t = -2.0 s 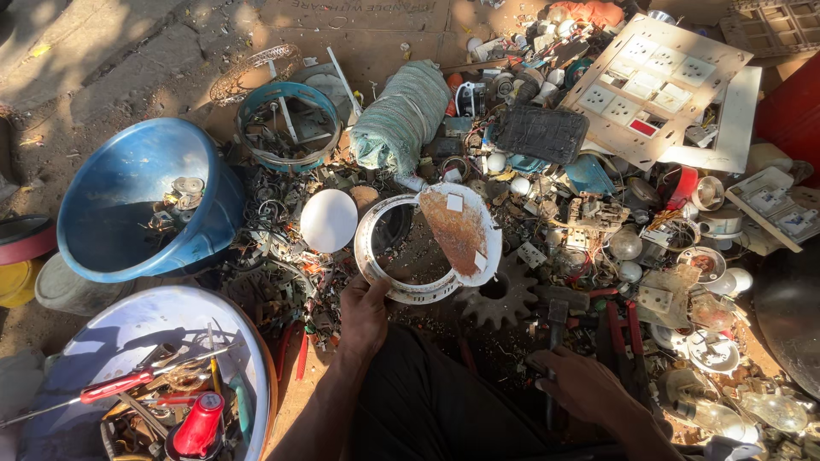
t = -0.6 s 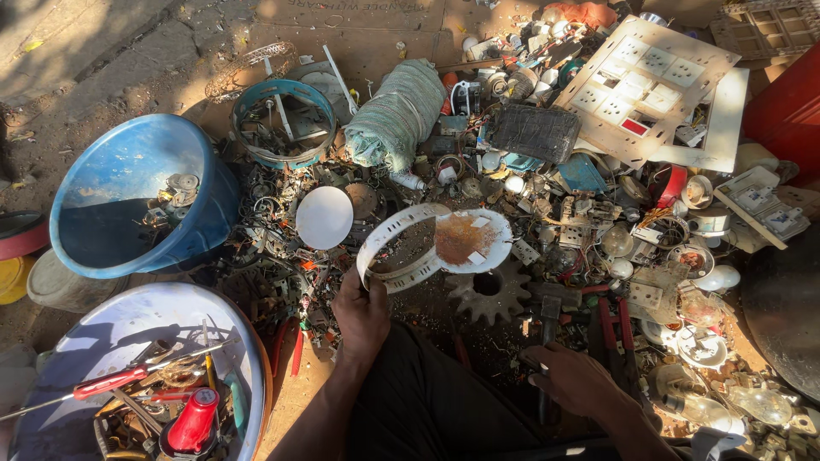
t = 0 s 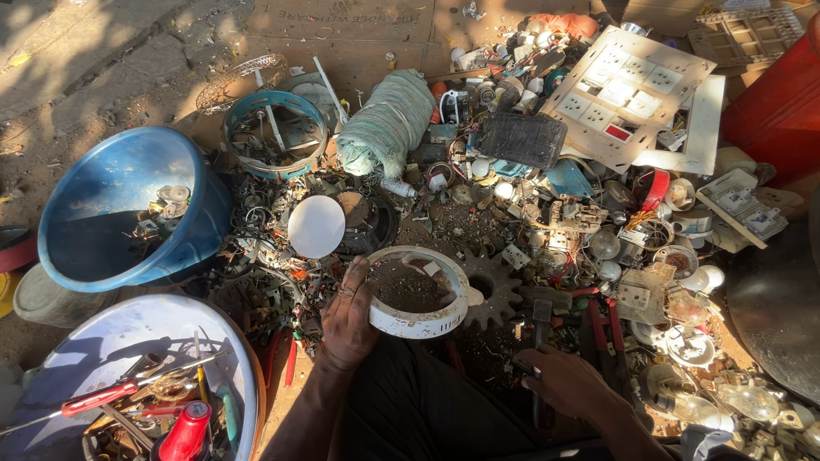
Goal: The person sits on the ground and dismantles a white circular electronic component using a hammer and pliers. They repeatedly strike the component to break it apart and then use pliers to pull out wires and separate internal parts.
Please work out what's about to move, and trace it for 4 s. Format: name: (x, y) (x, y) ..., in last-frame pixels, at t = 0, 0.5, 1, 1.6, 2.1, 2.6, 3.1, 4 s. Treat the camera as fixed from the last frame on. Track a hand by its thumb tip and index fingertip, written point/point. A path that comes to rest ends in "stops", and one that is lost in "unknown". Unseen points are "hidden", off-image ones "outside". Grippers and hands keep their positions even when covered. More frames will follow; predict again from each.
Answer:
white slotted plastic ring: (414, 293) (428, 298) (506, 315) (493, 307) (474, 294) (476, 286) (477, 287) (468, 288)
white metal disc with one rusty side: (442, 282) (455, 289) (523, 385) (497, 366) (479, 338) (479, 334) (481, 324) (475, 319)
metal hammer: (541, 336) (554, 322) (554, 322) (554, 322) (541, 317) (544, 266) (539, 268) (530, 295)
left hand: (377, 291)/(370, 278) (390, 295)/(385, 279) (462, 282)/(471, 265) (448, 285)/(461, 301) (434, 270)/(437, 282) (439, 261)/(448, 273) (442, 259)/(446, 263) (431, 260)/(439, 264)
right hand: (527, 386)/(521, 360) (515, 357)/(518, 312) (561, 314)/(535, 313) (543, 321)/(526, 328) (528, 347)/(557, 323) (553, 319)/(574, 289) (557, 323)/(574, 290) (536, 319)/(546, 293)

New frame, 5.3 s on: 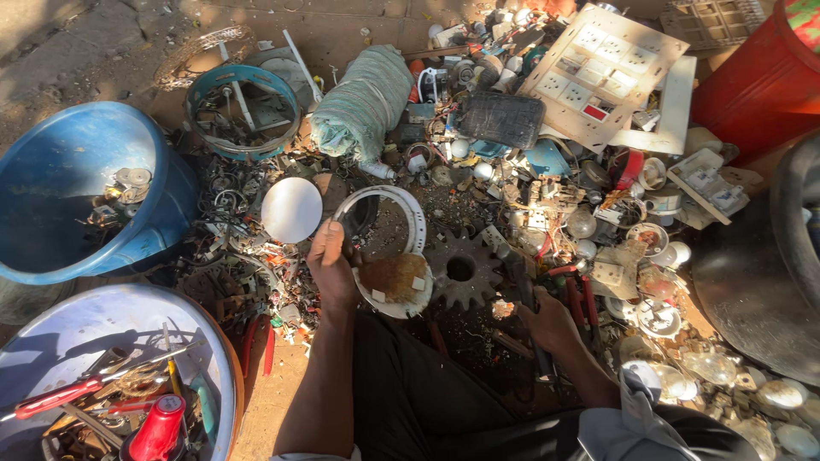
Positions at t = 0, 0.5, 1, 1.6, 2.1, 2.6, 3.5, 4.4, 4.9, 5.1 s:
white slotted plastic ring: (379, 236) (450, 290) (501, 334) (508, 351) (496, 332) (495, 340) (501, 330) (504, 294) (457, 267) (470, 260)
white metal disc with one rusty side: (393, 283) (472, 347) (494, 341) (495, 368) (468, 367) (478, 361) (502, 332) (517, 266) (481, 244) (491, 243)
metal hammer: (525, 295) (564, 330) stops
left hand: (333, 227)/(346, 222) (413, 272)/(425, 274) (457, 289)/(462, 308) (486, 314)/(491, 317) (488, 294)/(482, 309) (496, 302)/(474, 323) (476, 283)/(485, 294) (468, 287)/(491, 293) (437, 259)/(444, 244) (461, 253)/(444, 223)
right hand: (513, 303)/(534, 284) (484, 411)/(480, 337) (525, 329)/(524, 327) (493, 364)/(509, 343) (470, 378)/(468, 362) (477, 368)/(500, 365) (518, 317)/(522, 317) (539, 305)/(518, 307) (534, 308)/(553, 292) (490, 333)/(506, 306)

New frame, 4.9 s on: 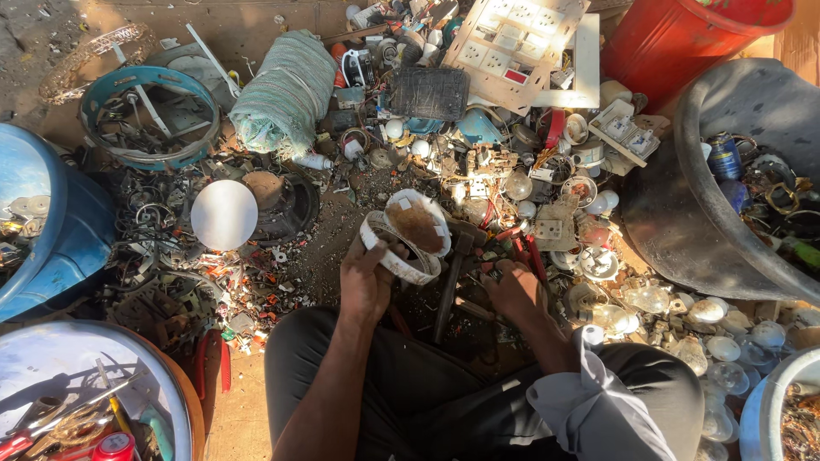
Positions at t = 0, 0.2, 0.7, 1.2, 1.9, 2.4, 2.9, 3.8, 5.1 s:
white slotted plastic ring: (398, 250) (411, 241) (416, 229) (395, 226) (401, 225) (401, 226) (402, 225) (727, 140) hidden
white metal disc with one rusty side: (418, 223) (428, 220) (415, 228) (396, 226) (395, 221) (383, 209) (358, 195) (379, 199) (143, 231)
metal hammer: (454, 271) (454, 271) (454, 271) (454, 271) (479, 250) (446, 250) (470, 272) (463, 271) (463, 271)
left hand: (376, 244)/(382, 229) (400, 235)/(380, 208) (411, 211)/(393, 191) (373, 201)/(354, 202) (372, 201)/(362, 198) (375, 203)/(366, 200) (376, 225)/(369, 207) (377, 230)/(375, 207) (144, 251)/(151, 246)
right hand: (482, 278)/(498, 260) (443, 309)/(455, 281) (465, 289)/(470, 272) (500, 259)/(523, 240) (467, 276)/(476, 273) (446, 282)/(463, 251) (459, 289)/(460, 290) (634, 239)/(636, 224) (482, 313)/(480, 287)

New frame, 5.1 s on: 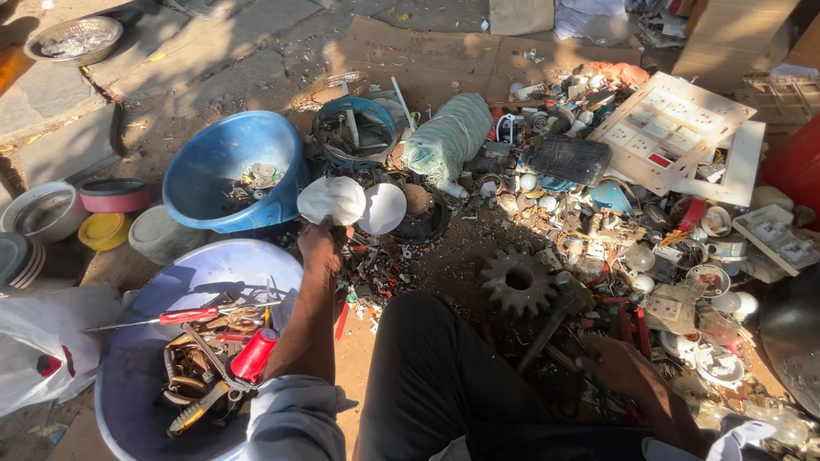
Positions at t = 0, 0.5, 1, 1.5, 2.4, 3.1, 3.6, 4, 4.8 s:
white metal disc with one rusty side: (332, 201) (309, 215) (316, 240) stops
metal hammer: (551, 325) (551, 325) (551, 325) (551, 325) (551, 325) (564, 316) (581, 299) (528, 286) (565, 300)
dirty beige socket plate: (671, 309) (671, 309) (671, 309) (671, 309) (564, 311) (509, 288) (505, 292) (503, 300) (509, 289)
left hand: (332, 213)/(336, 212) (321, 228)/(328, 234) (428, 300)/(420, 289) (519, 281)/(512, 273) (549, 293)/(559, 300) (496, 282)/(491, 282) (487, 287)/(480, 301) (484, 294)/(478, 292) (495, 277)/(491, 262)
right hand: (575, 359)/(578, 336) (573, 381)/(578, 358) (576, 393)/(580, 369) (591, 359)/(594, 337) (567, 320)/(569, 312) (541, 335)/(567, 328) (569, 312)/(582, 302) (525, 312)/(542, 289) (555, 315)/(567, 303)

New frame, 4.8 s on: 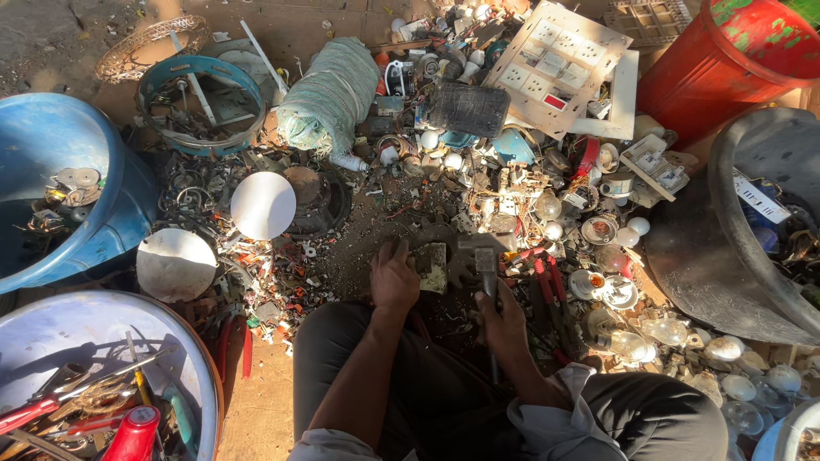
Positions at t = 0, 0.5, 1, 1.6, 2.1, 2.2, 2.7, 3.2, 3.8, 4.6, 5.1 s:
metal hammer: (488, 282) (494, 302) (505, 299) (505, 299) (505, 299) (505, 299) (505, 299) (505, 299) (502, 300) (504, 274) (506, 274)
dirty beige socket plate: (428, 268) (436, 260) (459, 290) (554, 302) hidden hidden hidden hidden hidden hidden hidden
short white wire with small terminal: hidden hidden hidden hidden (455, 259) (456, 265) (455, 316) (463, 297) (451, 269) hidden hidden
left hand: (411, 260)/(404, 244) (414, 256)/(412, 257) (438, 277)/(439, 277) (402, 256)/(408, 247) (407, 259)/(420, 252) (409, 265)/(422, 257) (436, 290)/(440, 299) (466, 315)/(460, 265) (448, 303)/(452, 297) (454, 306)/(454, 301) (452, 311)/(452, 305)
right hand: (480, 294)/(489, 275) (486, 299)/(507, 290) (463, 299)/(467, 291) (593, 326)/(591, 317) outside/(686, 459) (644, 458)/(625, 413) (486, 288)/(485, 275) (471, 297)/(480, 282) (486, 303)/(496, 301) (496, 286)/(499, 303) (500, 286)/(502, 299)

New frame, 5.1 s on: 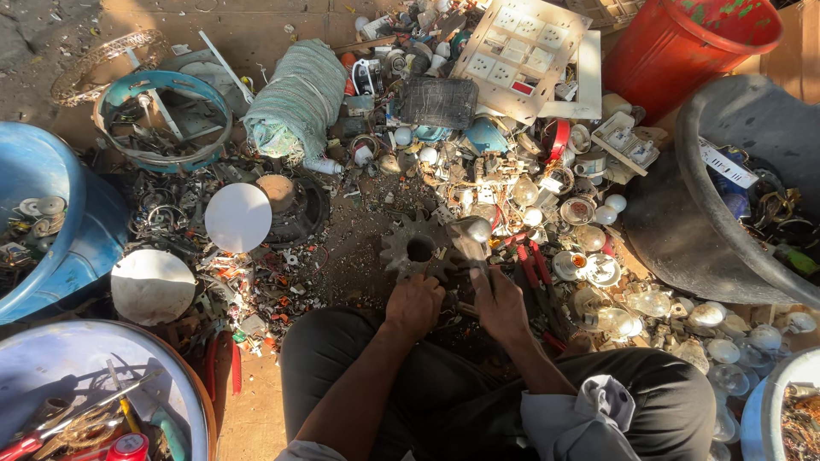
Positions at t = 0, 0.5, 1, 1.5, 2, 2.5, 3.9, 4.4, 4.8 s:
metal hammer: (478, 262) (477, 264) (483, 260) (464, 266) (504, 256) (494, 252) (489, 250) (492, 252) (479, 270)
left hand: (433, 304)/(432, 298) (433, 305)/(433, 299) (431, 302)/(436, 294) (432, 271)/(425, 268) (435, 267)/(422, 267) (434, 266)/(426, 267) (437, 270)/(427, 272) (438, 272)/(429, 273) (438, 265)/(431, 255)
right hand: (475, 274)/(480, 288) (472, 277)/(480, 289) (482, 272)/(484, 290) (459, 270)/(472, 292) (493, 273)/(489, 284) (487, 274)/(488, 277) (487, 271)/(494, 284) (485, 274)/(488, 282) (477, 272)/(486, 298)

